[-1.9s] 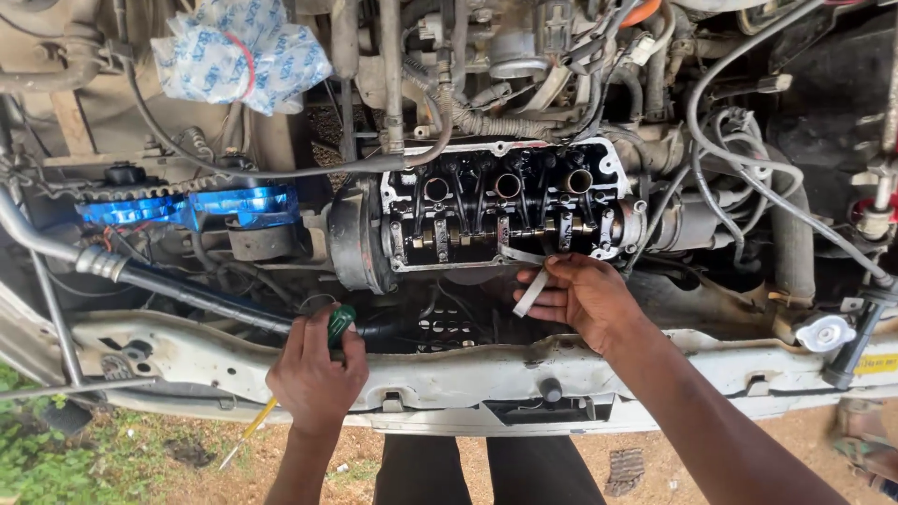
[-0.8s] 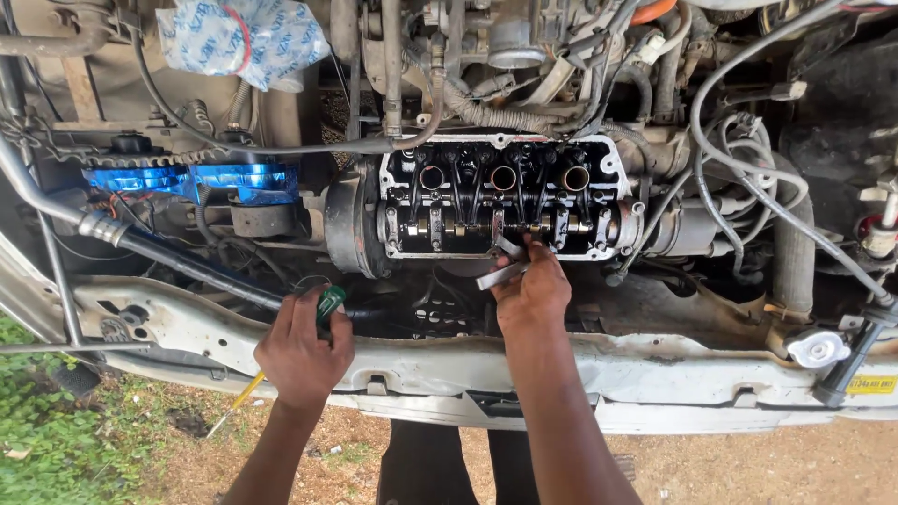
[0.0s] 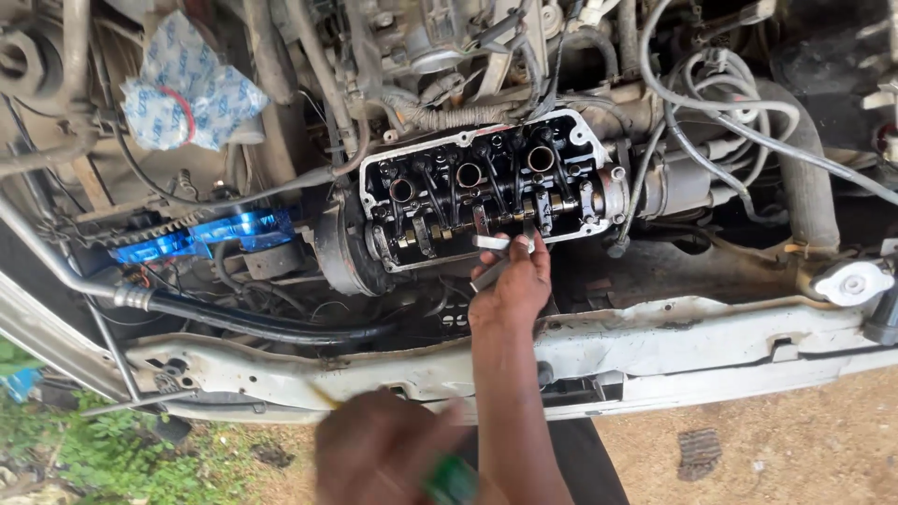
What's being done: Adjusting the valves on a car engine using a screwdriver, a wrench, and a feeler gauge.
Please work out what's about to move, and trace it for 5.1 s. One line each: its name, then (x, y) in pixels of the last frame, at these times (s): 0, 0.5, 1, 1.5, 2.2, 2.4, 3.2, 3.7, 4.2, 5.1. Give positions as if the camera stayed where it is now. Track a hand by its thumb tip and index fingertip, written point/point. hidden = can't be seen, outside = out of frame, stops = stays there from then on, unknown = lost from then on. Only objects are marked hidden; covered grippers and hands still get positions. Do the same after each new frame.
green-handled screwdriver with yellow shaft: (379, 435) (611, 376) (594, 305) (586, 307) (587, 301) (586, 299) (589, 308) (585, 308) (590, 309) (595, 321)
left hand: (471, 441)/(440, 430) (703, 502)/(675, 492) (675, 471)/(635, 408) (671, 472)/(632, 410) (659, 453)/(618, 404) (661, 454)/(622, 403) (669, 435)/(643, 412) (660, 433)/(635, 413) (674, 437)/(648, 412) (680, 439)/(658, 426)

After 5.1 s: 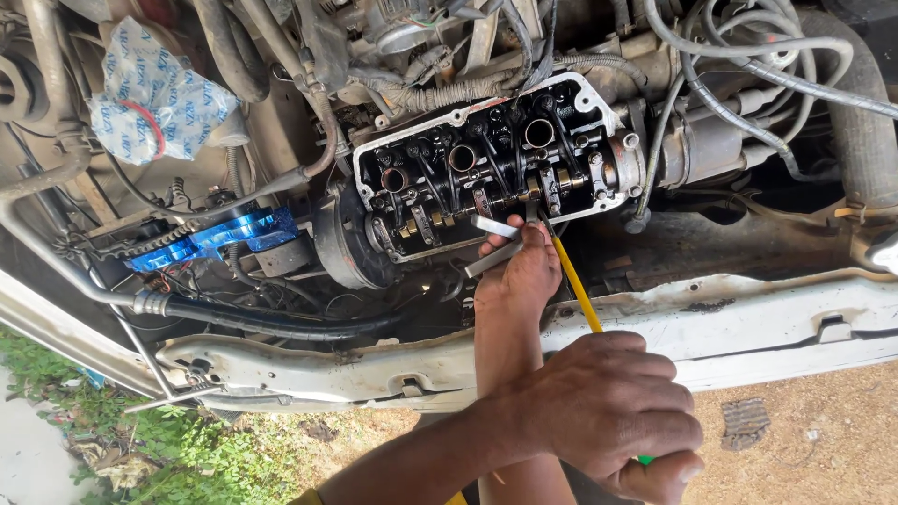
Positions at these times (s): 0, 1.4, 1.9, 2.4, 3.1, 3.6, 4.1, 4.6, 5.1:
left hand: (692, 464)/(668, 446) (707, 470)/(663, 434) (692, 471)/(663, 443) (702, 454)/(671, 442) (720, 481)/(672, 448) (702, 475)/(648, 444) (703, 481)/(663, 444) (698, 474)/(655, 441) (693, 470)/(646, 443)

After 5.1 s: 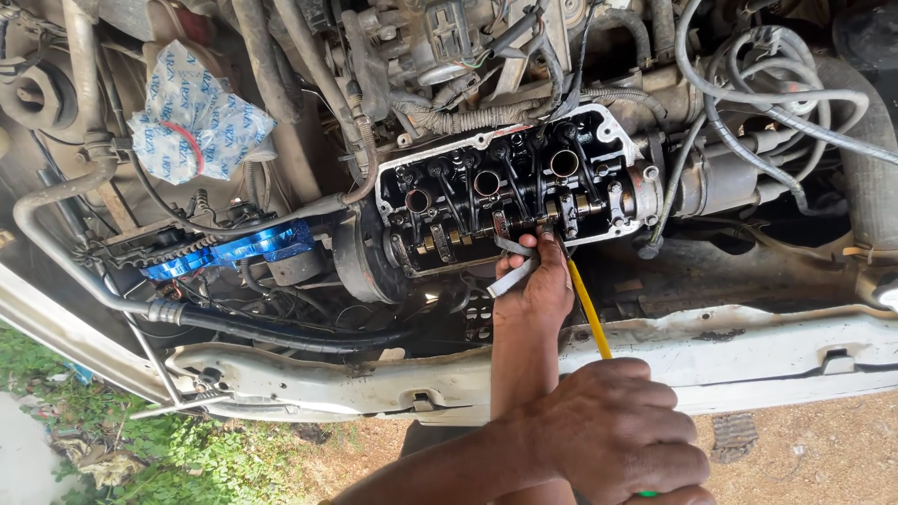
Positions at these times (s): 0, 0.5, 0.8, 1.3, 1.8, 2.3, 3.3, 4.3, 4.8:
left hand: (712, 500)/(663, 470) (709, 502)/(661, 471) outside/(681, 474) outside/(660, 473) outside/(662, 473) outside/(672, 472) outside/(669, 475) outside/(681, 477) outside/(668, 474)

